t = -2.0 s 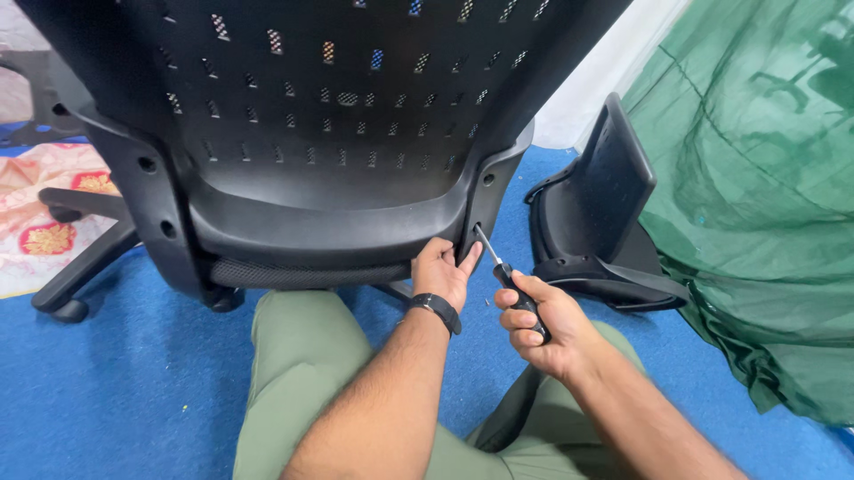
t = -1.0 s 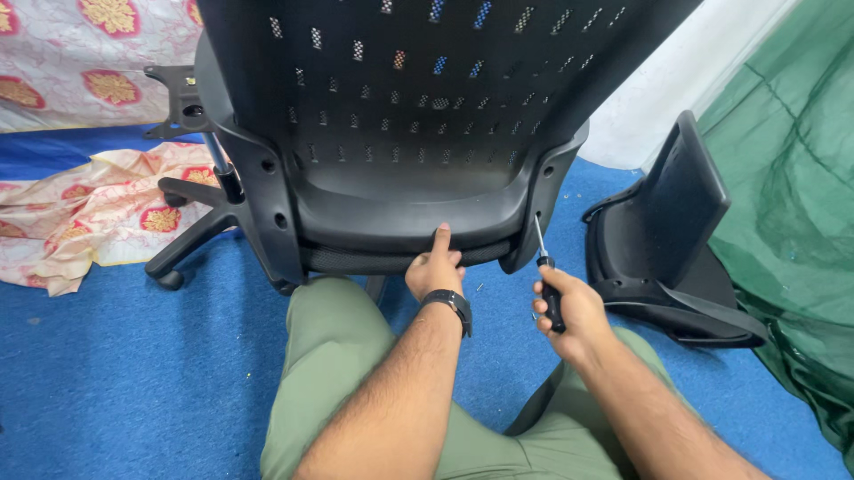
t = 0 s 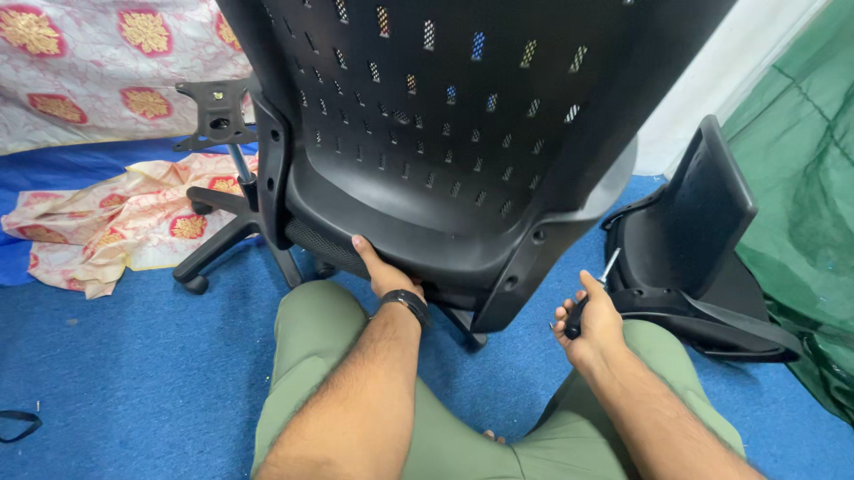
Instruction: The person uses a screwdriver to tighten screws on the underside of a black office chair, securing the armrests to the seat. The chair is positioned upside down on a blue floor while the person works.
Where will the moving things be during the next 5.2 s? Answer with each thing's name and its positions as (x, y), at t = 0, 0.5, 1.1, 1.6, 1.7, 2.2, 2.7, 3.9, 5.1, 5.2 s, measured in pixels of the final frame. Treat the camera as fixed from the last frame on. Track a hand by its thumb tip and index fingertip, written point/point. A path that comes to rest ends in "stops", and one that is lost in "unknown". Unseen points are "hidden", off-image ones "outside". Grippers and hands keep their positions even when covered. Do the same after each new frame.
black office chair: (420, 180) (462, 185) (455, 195) (454, 190) (449, 189) (494, 191) (554, 185) (555, 178) (527, 178) (527, 176)
black-handled screwdriver: (591, 295) (609, 284) (624, 261) (615, 254) (614, 258) (629, 284) (584, 333) (658, 342) (655, 323) (654, 319)
left hand: (353, 235)/(392, 252) (314, 235)/(348, 224) (374, 233)/(328, 247) (417, 286)/(343, 239) (397, 276)/(324, 241) (415, 252)/(340, 232) (480, 195)/(437, 183) (440, 250)/(436, 257) (443, 253)/(435, 264) (428, 250)/(398, 265)
right hand: (584, 272)/(582, 295) (580, 267)/(583, 276) (579, 256)/(601, 241) (573, 243)/(584, 239) (567, 250)/(576, 241) (586, 298)/(592, 281) (551, 320)/(554, 301) (644, 306)/(645, 322) (621, 298)/(631, 309) (615, 300)/(628, 310)

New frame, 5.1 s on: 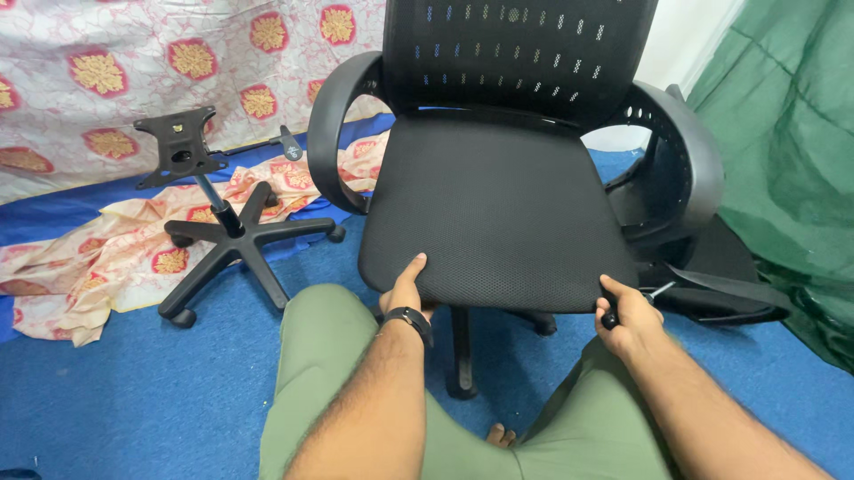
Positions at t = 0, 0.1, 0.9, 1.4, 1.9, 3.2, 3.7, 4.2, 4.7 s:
black office chair: (496, 173) (496, 172) (502, 173) (512, 171) (522, 167) (515, 172) (506, 173) stops
black-handled screwdriver: (638, 301) (637, 298) (568, 259) (554, 249) (518, 260) (617, 292) (534, 328) (632, 296) (631, 286)
left hand: (423, 256)/(418, 268) (408, 255)/(382, 273) (440, 274)/(417, 296) (496, 346)/(478, 320) (463, 273)/(458, 226) (416, 242)/(430, 250) (474, 246)/(459, 267) (537, 254)/(522, 278) (461, 216)/(473, 222)
right hand: (602, 280)/(613, 290) (598, 283)/(611, 291) (548, 285)/(570, 254) (535, 274)/(554, 237) (514, 295)/(508, 266) (603, 290)/(600, 285) (521, 336)/(518, 291) (603, 291)/(625, 277) (607, 291)/(650, 267)

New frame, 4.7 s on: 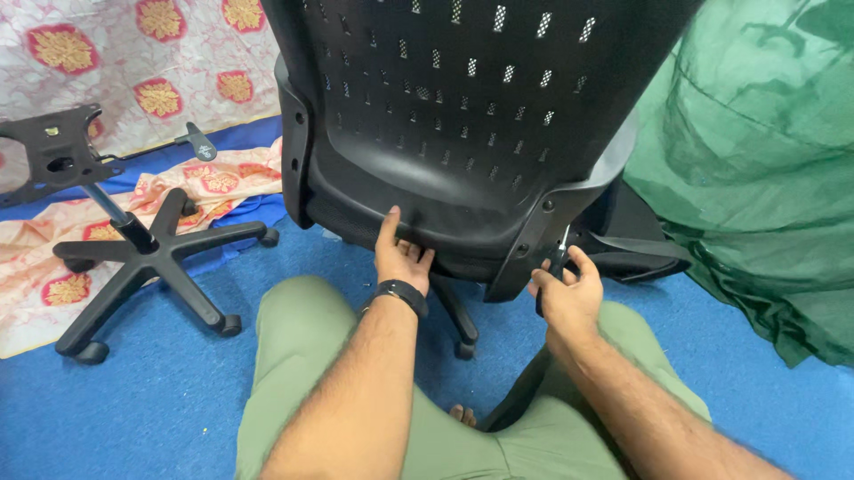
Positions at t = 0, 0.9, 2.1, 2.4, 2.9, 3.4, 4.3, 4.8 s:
black office chair: (434, 167) (356, 164) stops
black-handled screwdriver: (555, 269) (514, 265) (510, 250) (518, 276) (506, 287) stops
left hand: (392, 213)/(403, 217) (354, 248)/(367, 250) (460, 242)/(446, 235) (461, 237)/(440, 241) (465, 235)/(445, 244) (474, 242)/(437, 234) (459, 234)/(445, 250) (475, 239)/(443, 237)
right hand: (535, 276)/(570, 250) (498, 276)/(505, 252) (493, 261)/(499, 238) (515, 270)/(508, 278) (513, 287)/(493, 289) stops

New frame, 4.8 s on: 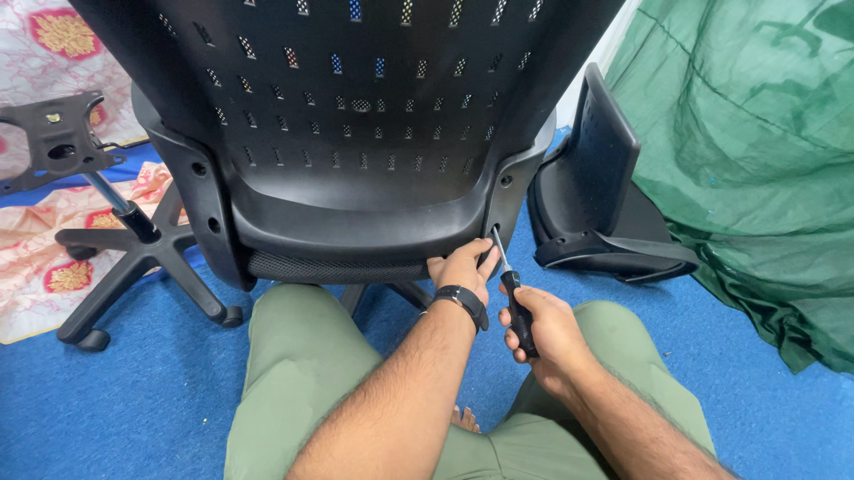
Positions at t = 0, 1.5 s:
right hand: (522, 292)/(503, 292) (522, 272)/(492, 277)

